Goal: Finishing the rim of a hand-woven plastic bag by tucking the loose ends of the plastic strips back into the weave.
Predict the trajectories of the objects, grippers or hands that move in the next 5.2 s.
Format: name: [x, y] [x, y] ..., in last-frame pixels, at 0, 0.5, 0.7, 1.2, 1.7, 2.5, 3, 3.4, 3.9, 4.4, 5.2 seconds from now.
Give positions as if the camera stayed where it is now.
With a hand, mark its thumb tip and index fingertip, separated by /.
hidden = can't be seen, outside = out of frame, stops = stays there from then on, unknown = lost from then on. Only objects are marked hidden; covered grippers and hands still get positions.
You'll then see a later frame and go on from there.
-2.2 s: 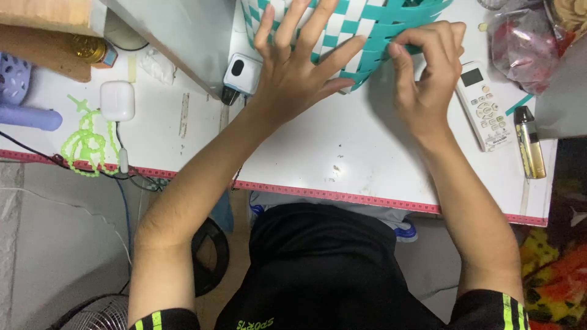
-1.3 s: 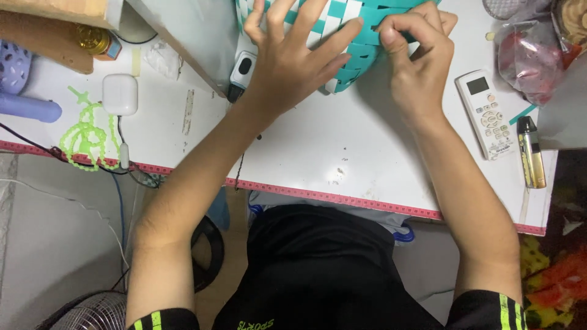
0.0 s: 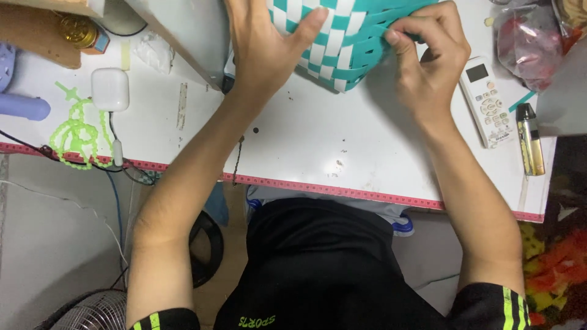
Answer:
teal and white woven plastic bag: [339, 35] [335, 34] [333, 32] [316, 36] [323, 32] [325, 31] [326, 29] [330, 27] stops
right hand: [391, 25]/[391, 32] [388, 26]/[382, 33] [382, 20]/[374, 31] [340, 38]/[342, 33] [331, 51]/[338, 53] [353, 34]/[362, 39] [364, 19]/[372, 26] [375, 11]/[380, 24] [377, 13]/[379, 25] [396, 23]/[402, 15] [340, 48]/[355, 37]

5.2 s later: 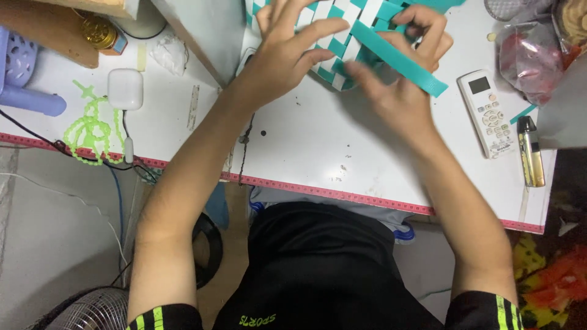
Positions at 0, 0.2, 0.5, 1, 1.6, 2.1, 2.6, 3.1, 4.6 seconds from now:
left hand: [331, 46]/[340, 31] [336, 48]/[344, 43] [348, 44]/[347, 52] [349, 53]/[341, 54] [347, 57]/[338, 58] [343, 57]/[338, 55] [343, 55]/[337, 55] [343, 47]/[333, 41] [362, 85]/[369, 20]
right hand: [349, 56]/[364, 47] [353, 40]/[360, 51] [358, 39]/[358, 49] [357, 51]/[365, 50] [358, 54]/[367, 55] [393, 35]/[387, 46] [406, 30]/[396, 42] [451, 22]/[414, 34] [362, 59]/[364, 50]

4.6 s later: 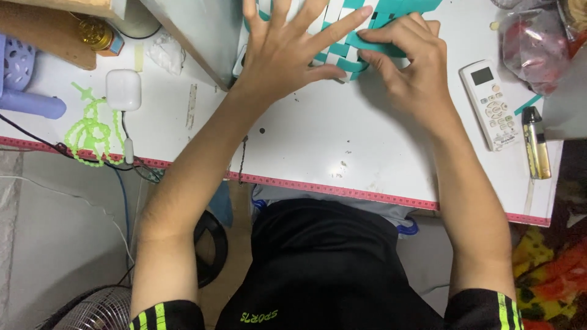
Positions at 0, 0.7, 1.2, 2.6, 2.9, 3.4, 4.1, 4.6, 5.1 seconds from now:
left hand: [360, 78]/[365, 11] [383, 83]/[382, 13] [363, 68]/[369, 17] [355, 81]/[353, 6] [351, 80]/[358, 20] [376, 60]/[368, 46] [363, 58]/[336, 52] [338, 50]/[317, 55] [357, 64]/[310, 56]
right hand: [360, 51]/[361, 42] [367, 48]/[370, 48] [372, 35]/[380, 45] [390, 31]/[403, 40] [391, 32]/[401, 42] [382, 55]/[389, 58] [398, 21]/outside [396, 20]/outside [397, 15]/outside

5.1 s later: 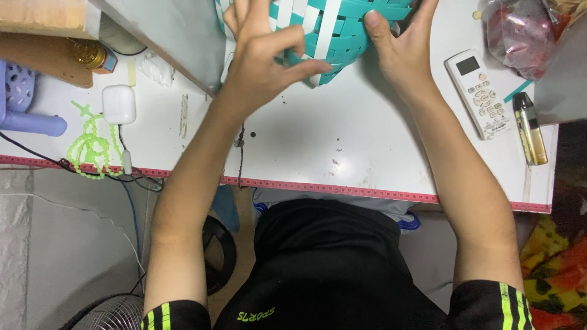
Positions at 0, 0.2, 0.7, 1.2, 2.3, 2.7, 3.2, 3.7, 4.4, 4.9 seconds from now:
left hand: [336, 64]/[290, 60] [341, 49]/[309, 71] [330, 41]/[311, 70] [339, 34]/[322, 62] [353, 68]/[347, 20] [331, 84]/[337, 30] [338, 68]/[337, 17] [358, 73]/[382, 25] [363, 82]/[382, 38] [330, 77]/[339, 28]
right hand: [371, 14]/outside [369, 14]/outside [368, 16]/outside [368, 17]/outside [377, 42]/[380, 54] [384, 40]/[390, 55] [405, 17]/[410, 38] [419, 7]/[422, 36] [403, 18]/[402, 39] [405, 15]/[411, 7]

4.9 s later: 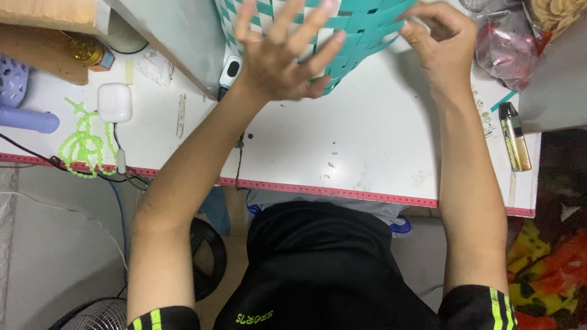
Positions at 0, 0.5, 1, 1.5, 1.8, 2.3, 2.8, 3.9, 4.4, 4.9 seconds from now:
teal and white woven plastic bag: [319, 35] [328, 41] [332, 45] [332, 43] [337, 40] [339, 38] [345, 41] [356, 40] [337, 39] [318, 35]
left hand: [328, 80]/[338, 33] [298, 44]/outside [316, 60]/outside [324, 47]/outside [299, 34]/outside [282, 34]/outside [298, 24]/outside [364, 61]/[321, 19] [358, 71]/[380, 31] [359, 79]/[368, 19]
right hand: [400, 24]/[406, 17] [346, 90]/[375, 13] [343, 80]/[382, 6] [354, 62]/outside [380, 48]/outside [386, 33]/outside [365, 42]/outside [364, 44]/outside [383, 33]/[395, 2] [338, 78]/outside

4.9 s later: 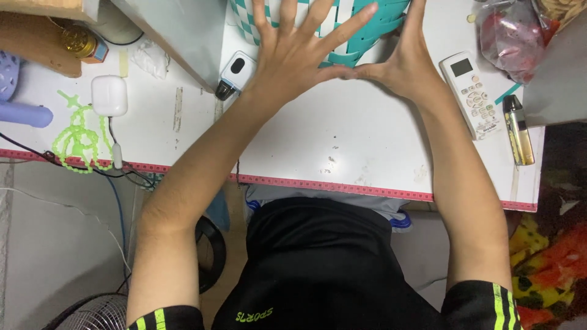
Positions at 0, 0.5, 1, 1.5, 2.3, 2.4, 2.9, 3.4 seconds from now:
left hand: [361, 72]/[372, 9] [353, 60]/outside [337, 68]/[369, 24] [342, 49]/[369, 21] [344, 61]/outside [342, 63]/outside [341, 64]/[350, 2] [331, 67]/outside
right hand: [340, 71]/outside [328, 71]/outside [330, 65]/outside [337, 58]/outside [377, 24]/[384, 32] [372, 32]/[377, 33] [372, 33]/[380, 40] [367, 37]/[375, 40]

